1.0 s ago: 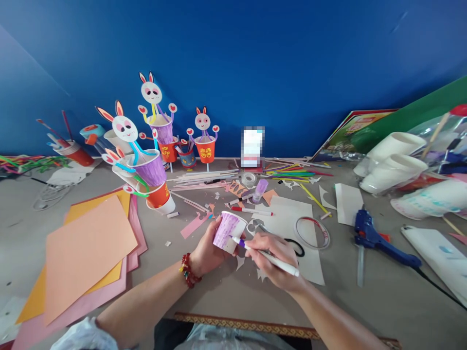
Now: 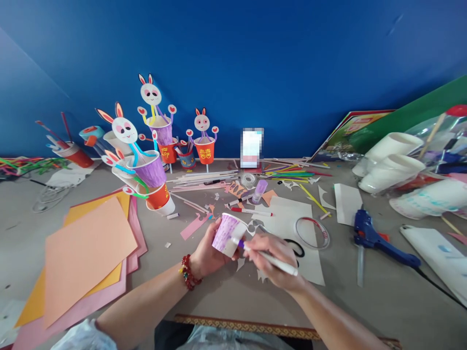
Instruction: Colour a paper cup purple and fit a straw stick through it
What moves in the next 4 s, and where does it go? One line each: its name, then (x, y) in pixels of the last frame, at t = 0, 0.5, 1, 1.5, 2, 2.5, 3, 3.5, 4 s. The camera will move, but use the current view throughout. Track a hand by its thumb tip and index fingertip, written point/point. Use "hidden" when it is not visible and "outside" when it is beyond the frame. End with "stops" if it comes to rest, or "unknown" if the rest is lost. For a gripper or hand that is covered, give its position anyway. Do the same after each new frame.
purple marker with white barrel: (266, 257) (273, 246) (260, 268) (269, 254) (265, 260) (263, 265) (273, 258) (264, 266) (265, 262)
right hand: (255, 249)/(249, 246) (257, 245)/(250, 241) (252, 254)/(246, 253) (254, 251)/(248, 250) (249, 258)/(243, 259) (254, 252)/(249, 251) (258, 253)/(252, 251) (249, 261)/(243, 265) (252, 253)/(247, 256)

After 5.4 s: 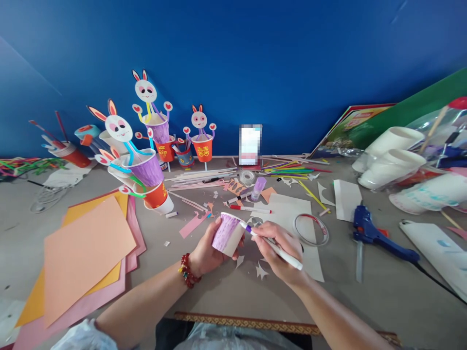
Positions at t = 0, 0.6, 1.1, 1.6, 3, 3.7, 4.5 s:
purple marker with white barrel: (272, 245) (267, 253) (265, 259) (262, 269) (270, 256) (263, 278) (272, 251)
left hand: (223, 216)/(242, 226) (222, 216)/(241, 226) (223, 217)/(240, 222) (226, 220)/(235, 217) (226, 224)/(231, 218) (225, 219)/(235, 219) (223, 216)/(240, 219)
right hand: (258, 242)/(252, 241) (253, 249)/(247, 250) (251, 253)/(245, 254) (249, 258)/(244, 262) (257, 247)/(250, 249) (249, 269)/(245, 277) (263, 245)/(256, 237)

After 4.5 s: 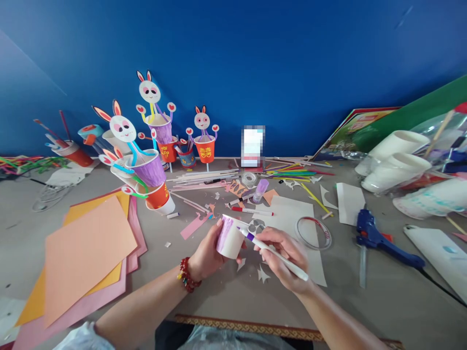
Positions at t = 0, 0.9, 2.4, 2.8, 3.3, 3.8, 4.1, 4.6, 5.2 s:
purple marker with white barrel: (274, 254) (263, 267) (269, 269) (265, 264) (263, 272) (266, 266) (265, 266) (274, 251) (274, 249)
left hand: (224, 218)/(242, 221) (226, 221)/(241, 221) (225, 219)/(236, 221) (224, 219)/(233, 225) (224, 219)/(234, 221) (225, 220)/(237, 222) (226, 220)/(243, 231) (226, 219)/(243, 229) (226, 220)/(242, 226)
right hand: (265, 248)/(258, 240) (257, 259)/(246, 259) (259, 261)/(250, 264) (257, 260)/(246, 262) (254, 264)/(247, 270) (258, 256)/(248, 260) (259, 256)/(251, 259) (264, 244)/(254, 245) (264, 243)/(256, 243)

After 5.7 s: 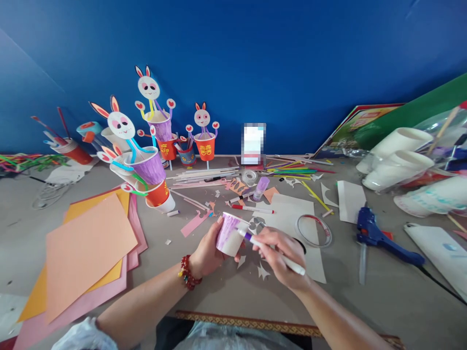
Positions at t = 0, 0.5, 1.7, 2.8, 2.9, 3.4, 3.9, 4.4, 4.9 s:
purple marker with white barrel: (273, 252) (266, 261) (266, 261) (274, 247) (270, 257) (272, 252) (265, 264) (262, 267) (268, 265)
right hand: (263, 244)/(253, 244) (260, 251)/(251, 253) (259, 251)/(250, 253) (263, 243)/(254, 241) (261, 248)/(252, 248) (260, 247)/(251, 247) (256, 255)/(247, 257) (252, 261)/(244, 265) (256, 258)/(248, 260)

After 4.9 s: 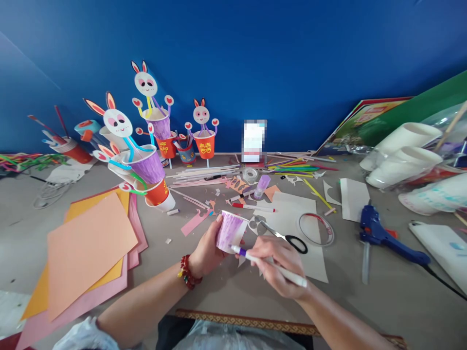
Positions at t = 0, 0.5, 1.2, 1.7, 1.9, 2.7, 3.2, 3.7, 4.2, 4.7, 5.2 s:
purple marker with white barrel: (269, 265) (260, 270) (260, 275) (273, 258) (262, 268) (262, 272) (268, 260) (270, 253) (266, 263) (276, 246) (269, 261)
right hand: (257, 258)/(249, 260) (253, 263)/(244, 269) (253, 268)/(245, 273) (260, 251)/(252, 253) (255, 261)/(249, 268) (254, 265)/(248, 272) (255, 256)/(251, 259) (259, 250)/(252, 252) (257, 256)/(251, 261) (263, 244)/(256, 244) (259, 253)/(251, 257)

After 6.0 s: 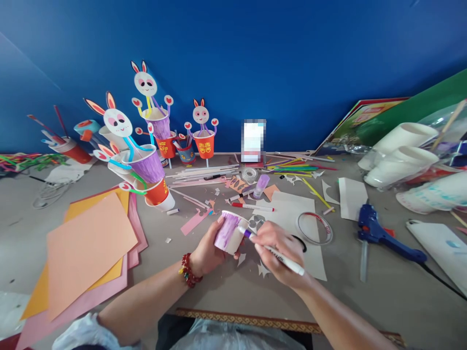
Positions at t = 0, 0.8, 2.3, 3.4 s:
purple marker with white barrel: (271, 251) (275, 243) (264, 267) (265, 269)
right hand: (261, 245)/(254, 245) (263, 242)/(255, 240) (253, 262)/(247, 269) (252, 259)/(245, 267)

